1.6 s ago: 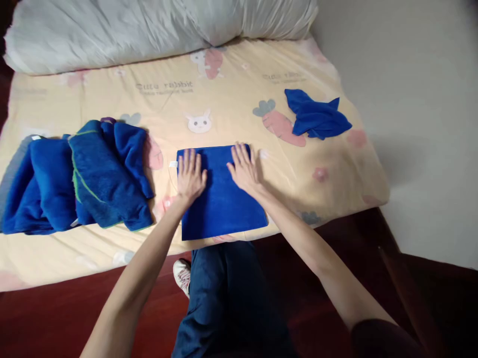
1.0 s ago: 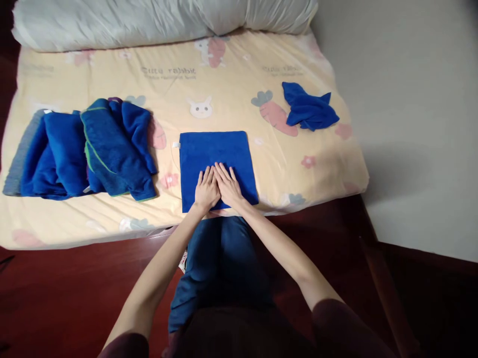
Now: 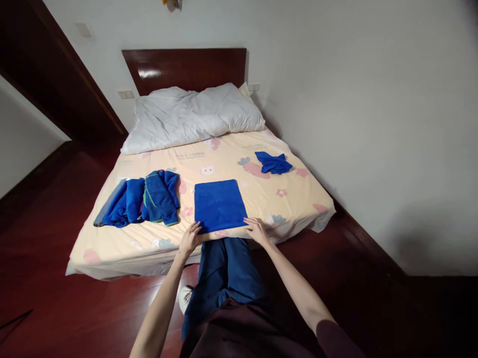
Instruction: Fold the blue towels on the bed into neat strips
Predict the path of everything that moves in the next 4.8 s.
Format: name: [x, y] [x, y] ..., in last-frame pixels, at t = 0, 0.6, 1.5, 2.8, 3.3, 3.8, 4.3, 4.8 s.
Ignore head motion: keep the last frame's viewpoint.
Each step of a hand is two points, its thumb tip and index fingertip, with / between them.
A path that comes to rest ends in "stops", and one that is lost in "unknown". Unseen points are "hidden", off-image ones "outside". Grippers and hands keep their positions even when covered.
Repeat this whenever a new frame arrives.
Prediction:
left hand: [197, 236]/[203, 227] [198, 230]/[205, 223] [200, 230]/[203, 226] [197, 226]/[197, 229] [196, 227]/[197, 231] [197, 226]/[196, 229] [196, 225]/[195, 229] [202, 237]/[206, 224]
right hand: [246, 228]/[242, 221] [245, 225]/[239, 218] [247, 225]/[239, 220] [244, 218]/[245, 217] [242, 218]/[247, 221] [242, 213]/[245, 218] [242, 212]/[245, 217] [242, 226]/[236, 217]

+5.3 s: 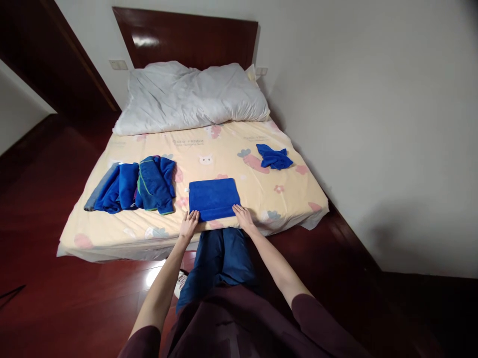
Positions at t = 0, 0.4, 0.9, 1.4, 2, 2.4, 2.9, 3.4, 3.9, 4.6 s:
blue towel: [214, 199] [215, 208] [216, 207] [216, 205] [215, 205] [215, 206] [215, 205] [215, 204] [216, 210] [216, 209]
left hand: [194, 220]/[201, 211] [189, 230]/[199, 222] [189, 225]/[193, 220] [189, 219]/[188, 220] [189, 219]/[187, 219] [188, 221]/[185, 220] [195, 226]/[201, 213] [194, 218]/[201, 209] [192, 227]/[200, 217] [191, 220]/[191, 220]
right hand: [238, 214]/[230, 206] [246, 222]/[235, 217] [246, 221]/[238, 212] [242, 213]/[247, 218] [242, 213]/[243, 215] [245, 215]/[245, 214] [241, 220]/[235, 210] [237, 217]/[229, 208] [244, 222]/[233, 214] [241, 215]/[241, 216]

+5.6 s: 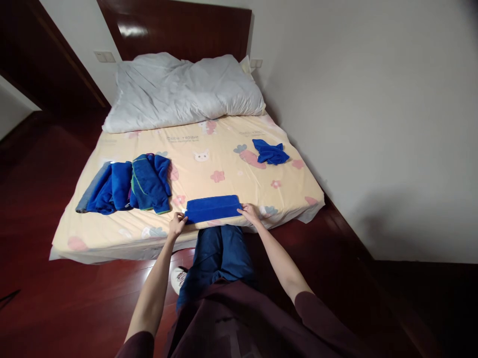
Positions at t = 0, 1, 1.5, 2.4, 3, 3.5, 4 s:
left hand: [186, 217]/[183, 217] [192, 217]/[200, 207] [191, 219]/[194, 212] [188, 211]/[187, 208] [200, 210]/[201, 200] [193, 219]/[187, 207] unknown
right hand: [236, 209]/[240, 209] [237, 211]/[228, 204] [240, 214]/[235, 208] unknown

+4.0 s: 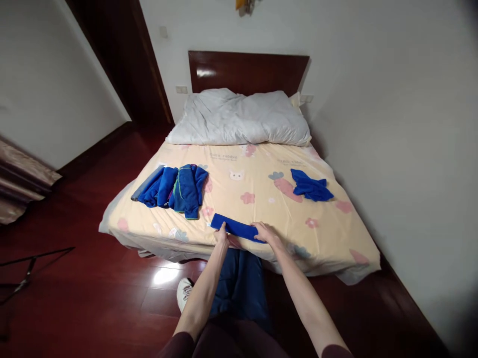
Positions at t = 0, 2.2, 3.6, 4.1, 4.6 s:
blue towel: [239, 229] [206, 187] stops
blue towel: [311, 187] [311, 187] [299, 195] [283, 219] [265, 230]
right hand: [256, 237]/[250, 226] [225, 227]/[228, 220] [281, 235]/[275, 234] [288, 279]/[280, 271] [224, 295]/[215, 296]

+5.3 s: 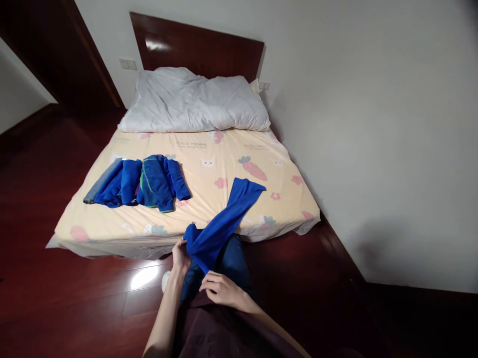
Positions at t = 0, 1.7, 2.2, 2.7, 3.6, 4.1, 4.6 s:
blue towel: [223, 225] [185, 266] [183, 263] [220, 229] [247, 256] [263, 179] [253, 187]
right hand: [207, 288]/[199, 295] [247, 261]/[243, 263] [250, 258]/[246, 258] [323, 205]/[319, 203] [345, 229]/[342, 227] [343, 170]/[343, 170] [306, 195]/[307, 198]

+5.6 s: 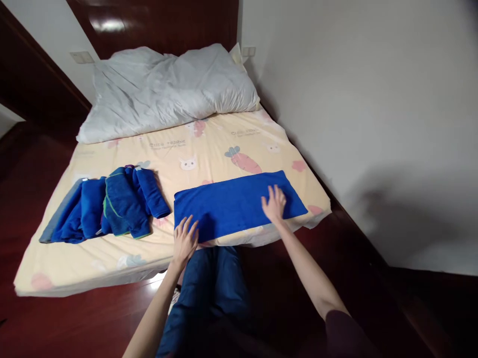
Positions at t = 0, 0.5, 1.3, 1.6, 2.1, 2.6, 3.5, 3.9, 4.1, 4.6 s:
left hand: [198, 231]/[200, 222] [210, 222]/[210, 209] [210, 224]/[209, 211] [210, 225]/[209, 212] [195, 238]/[191, 225] [223, 227]/[226, 214] [197, 205]/[190, 195] [189, 226]/[188, 213] stops
right hand: [264, 198]/[268, 187] [226, 215]/[227, 202] [242, 208]/[247, 197] [228, 218]/[232, 207] [229, 219]/[232, 208] [230, 219]/[232, 208] [231, 219]/[233, 207] [230, 216]/[231, 205] [229, 216]/[230, 204] [224, 203]/[221, 195]

